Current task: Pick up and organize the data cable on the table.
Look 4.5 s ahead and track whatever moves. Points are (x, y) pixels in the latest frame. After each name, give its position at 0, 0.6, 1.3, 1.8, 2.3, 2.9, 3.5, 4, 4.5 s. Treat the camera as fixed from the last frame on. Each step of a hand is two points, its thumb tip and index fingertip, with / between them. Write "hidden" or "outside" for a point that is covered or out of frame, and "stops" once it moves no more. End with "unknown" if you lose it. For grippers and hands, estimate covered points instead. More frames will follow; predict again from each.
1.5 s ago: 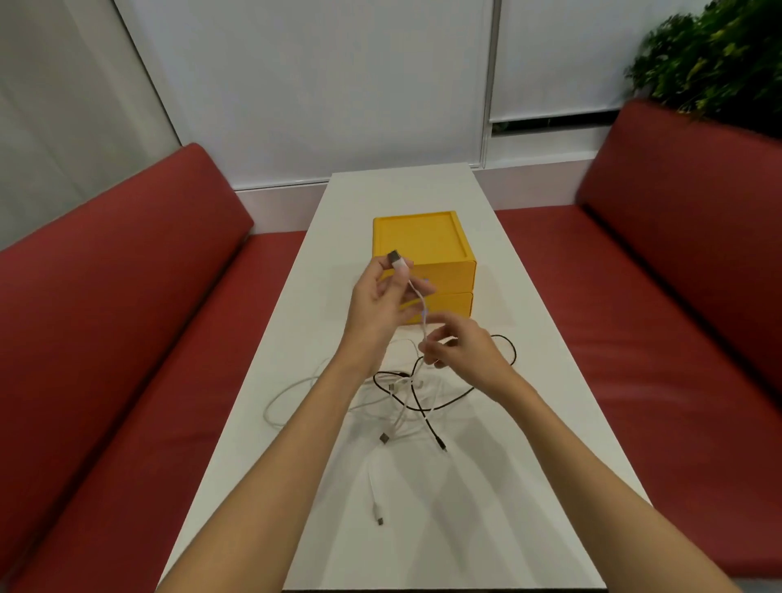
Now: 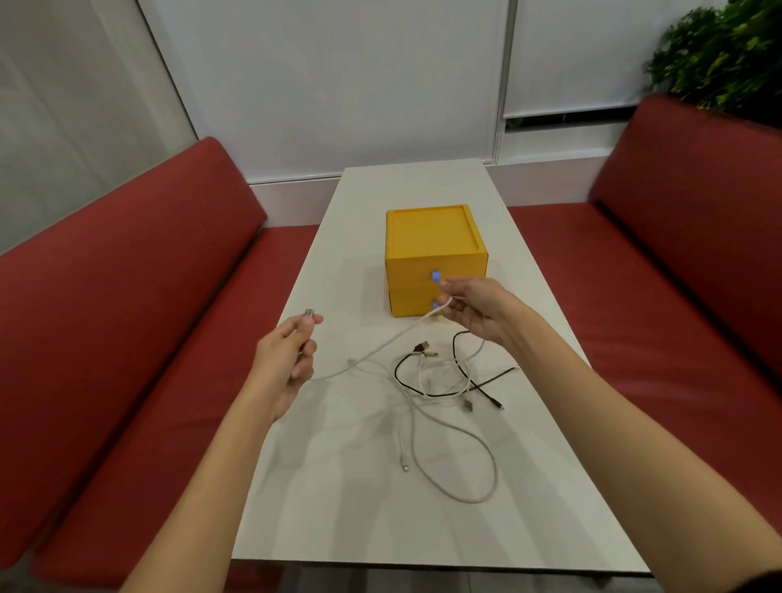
white USB cable: (391, 340) (390, 367) (391, 394) (391, 373) (467, 483) (521, 546) (511, 548) (481, 529) (473, 528)
left hand: (312, 318)/(324, 320) (286, 309)/(300, 316) (305, 325)/(313, 332) (284, 358)/(286, 367) (299, 334)/(310, 339) (370, 304)/(381, 307) (335, 330)/(352, 337) (329, 347)/(341, 348) (339, 352)/(348, 352)
right hand: (439, 288)/(438, 283) (474, 294)/(456, 301) (508, 320)/(477, 312) (538, 281)/(533, 278) (554, 342)/(535, 331) (553, 410)/(547, 396) (562, 434)/(552, 434) (564, 416)/(544, 409) (440, 333)/(427, 334)

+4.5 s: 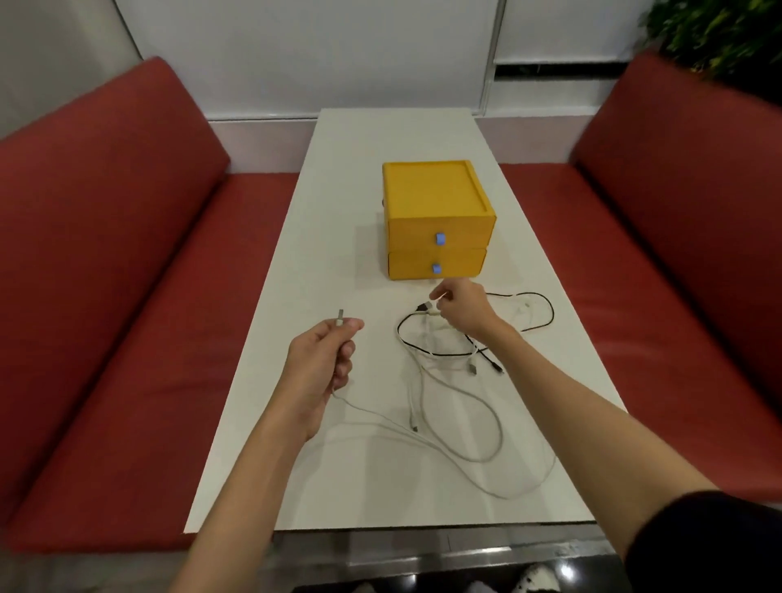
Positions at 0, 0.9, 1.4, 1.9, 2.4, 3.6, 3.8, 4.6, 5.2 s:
white USB cable: (501, 496) (506, 488) (507, 505) (495, 509) (422, 491) (431, 497) (432, 499) (443, 503) (426, 424)
thick off-white USB cable: (500, 434) (491, 425) (507, 445) (482, 432) (439, 346) (502, 436) (494, 439) (470, 497) (446, 420)
left hand: (356, 323)/(365, 323) (354, 304)/(370, 307) (379, 282)/(397, 290) (310, 274)/(332, 294) (191, 272)/(218, 290) (227, 297)/(252, 314) (229, 298)/(255, 316) (265, 304)/(279, 317) (252, 308)/(269, 321)
right hand: (448, 300)/(434, 300) (411, 251)/(414, 251) (392, 274)/(385, 269) (400, 360)/(403, 365) (513, 328)/(505, 337) (520, 309)/(491, 302) (543, 298)/(507, 282) (534, 425)/(512, 414) (547, 356)/(546, 342)

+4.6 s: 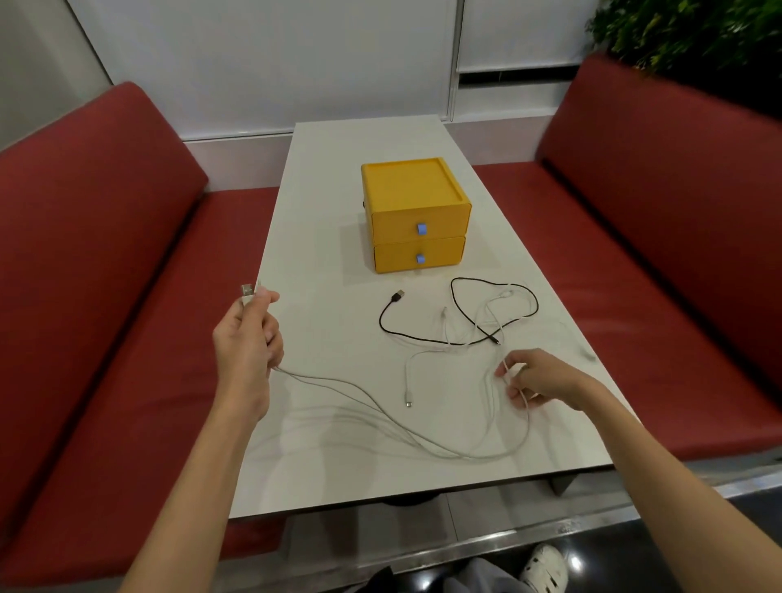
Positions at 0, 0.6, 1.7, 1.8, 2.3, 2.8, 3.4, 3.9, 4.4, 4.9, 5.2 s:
white USB cable: (446, 456) (424, 390) (419, 417) (417, 420) (413, 427) (392, 328) (391, 377) (389, 385) (401, 392) (409, 390) (401, 384)
thick off-white USB cable: (470, 456) (442, 389) (421, 341) (419, 329) (412, 358) (404, 334) (403, 399) (405, 377) (407, 368) (409, 354) (400, 353)
thin white USB cable: (479, 324) (479, 324) (479, 324) (479, 324) (479, 324) (479, 324) (479, 324) (479, 324) (479, 324) (479, 324) (452, 283)
left hand: (265, 288)/(279, 300) (252, 295)/(268, 307) (235, 322)/(240, 340) (235, 289)/(243, 309) (322, 142)/(334, 164) (213, 173)/(221, 192) (235, 335)/(239, 348) (243, 310)/(246, 324) (286, 243)/(287, 268) (304, 263)/(329, 277) (301, 276)/(323, 290)
right hand: (523, 389)/(502, 382) (528, 324)/(526, 311) (565, 253)/(547, 264) (558, 271)/(542, 285) (475, 272)/(487, 292) (454, 361)/(453, 372) (581, 307)/(576, 303) (540, 364)/(529, 365) (533, 347)/(556, 355) (448, 298)/(452, 298) (450, 304)/(445, 307)

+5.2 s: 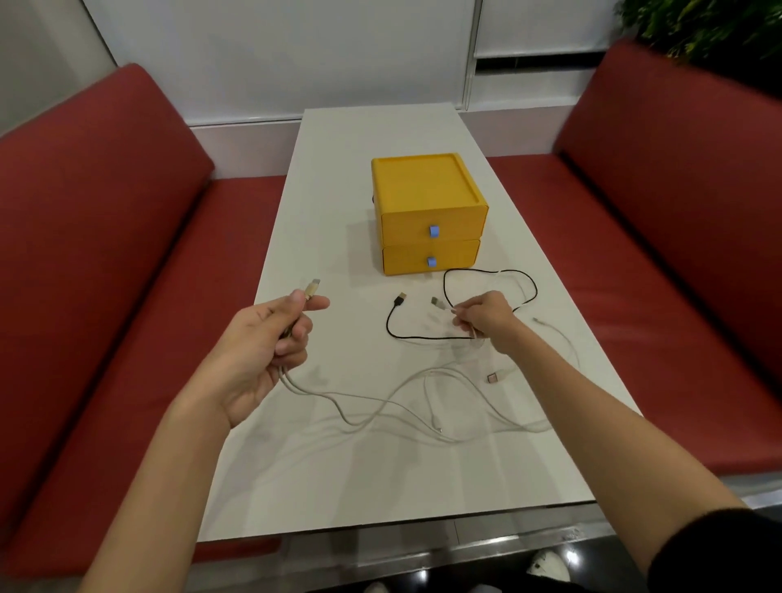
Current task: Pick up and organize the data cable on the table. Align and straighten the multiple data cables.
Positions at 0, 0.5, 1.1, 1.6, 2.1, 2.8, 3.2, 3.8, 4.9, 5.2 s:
white USB cable: (409, 412) (413, 400) (433, 393) (449, 348) (393, 355) (394, 324) (396, 323) (385, 348) (364, 333) (342, 331)
thick off-white USB cable: (409, 378) (406, 386) (413, 378) (415, 376) (393, 370) (348, 369) (356, 377) (351, 380) (345, 377) (337, 362)
thin white USB cable: (477, 330) (441, 351) (406, 391) (396, 381) (380, 325) (373, 289) (368, 329) (343, 359) (360, 279) (354, 294)
black USB cable: (467, 335) (467, 335) (467, 335) (467, 335) (455, 288) (450, 308) (427, 359) (427, 359) (487, 287) (518, 298)
left hand: (304, 291)/(328, 306) (360, 274)/(375, 283) (386, 273)/(400, 270) (335, 253)/(358, 268) (198, 243)/(219, 260) (66, 186)/(98, 199) (153, 146)/(181, 161) (158, 162)/(186, 179) (79, 199)/(104, 210) (35, 208)/(41, 223)
right hand: (462, 315)/(456, 318) (448, 258)/(437, 254) (393, 286)/(383, 289) (393, 310)/(396, 316) (462, 304)/(467, 307) (501, 311)/(499, 302) (395, 339)/(382, 308) (361, 335)/(346, 301) (498, 271)/(507, 275) (531, 286)/(531, 293)

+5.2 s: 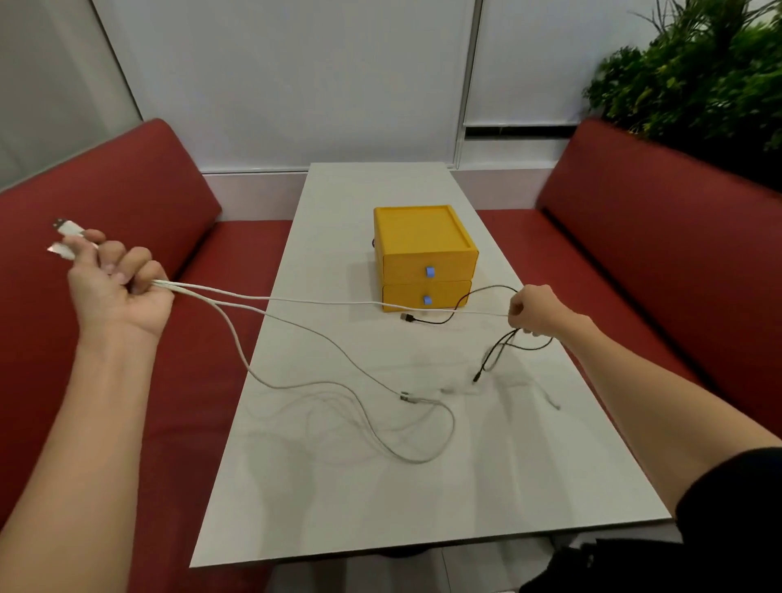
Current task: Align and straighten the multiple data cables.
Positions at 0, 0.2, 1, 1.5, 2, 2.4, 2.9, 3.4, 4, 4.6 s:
white USB cable: (348, 356) (354, 358) (390, 363) (353, 302) (362, 305) (384, 338) (382, 361) (397, 412) (411, 419) (428, 399)
thick off-white USB cable: (342, 385) (330, 398) (360, 376) (365, 306) (374, 295) (397, 330) (394, 359) (415, 436) (418, 456) (425, 425)
thin white USB cable: (379, 304) (391, 318) (399, 379) (377, 308) (387, 302) (405, 322) (407, 353) (421, 414) (428, 438) (415, 408)
black USB cable: (507, 330) (495, 355) (517, 318) stops
left hand: (92, 237)/(101, 249) (118, 222)/(138, 232) (303, 155)/(321, 174) (152, 211)/(166, 225) (194, 257)/(204, 271) (250, 325)/(254, 343) (211, 359)/(213, 379) (234, 333)/(239, 347) (286, 266)/(284, 288) (321, 282)/(343, 295)
right hand: (519, 320)/(519, 326) (486, 291)/(490, 296) (318, 289)/(329, 297) (432, 318)/(434, 327) (482, 295)/(477, 306) (509, 270)/(501, 265) (516, 253)/(516, 257) (507, 342)/(507, 347) (515, 400)/(534, 408) (433, 326)/(427, 311)

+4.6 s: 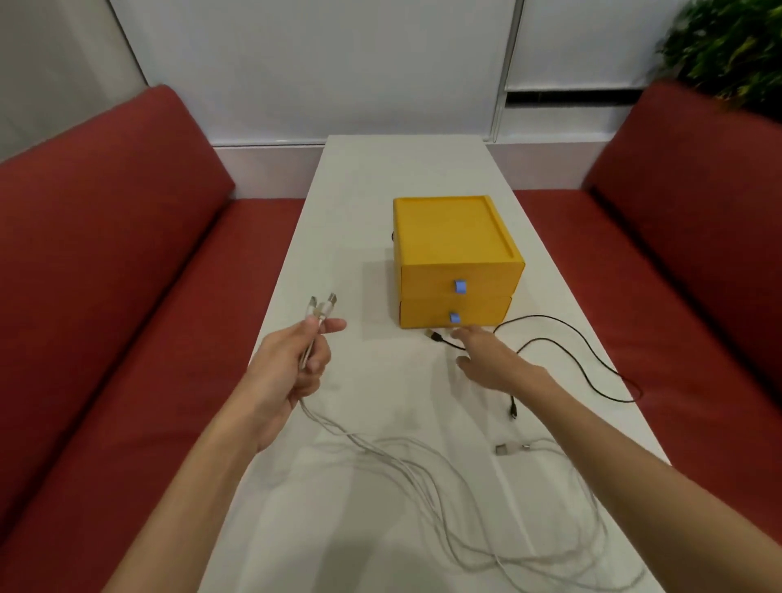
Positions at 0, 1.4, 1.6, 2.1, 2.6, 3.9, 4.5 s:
white USB cable: (452, 489) (457, 521) (459, 541) (419, 522) (409, 521) (416, 551) (417, 551)
thick off-white USB cable: (446, 532) (474, 557) (476, 566) (433, 566) (410, 567) (430, 592) (435, 592)
thin white USB cable: (434, 501) (449, 535) (452, 557) (413, 544) (423, 550) (414, 574) (417, 576)
black USB cable: (574, 348) (437, 348) (426, 390) (475, 343) (471, 349) (421, 501) (436, 521)
left hand: (314, 315)/(344, 330) (331, 332)/(348, 322) (336, 327)/(353, 315) (197, 332)/(213, 329) (151, 336)/(170, 336) (289, 351)/(302, 328) (322, 354)/(337, 330)
right hand: (461, 356)/(454, 334) (347, 344)/(343, 359) (337, 344)/(335, 365) (508, 334)/(500, 338) (633, 309)/(615, 300) (488, 432)/(460, 444) (495, 377)/(472, 381)

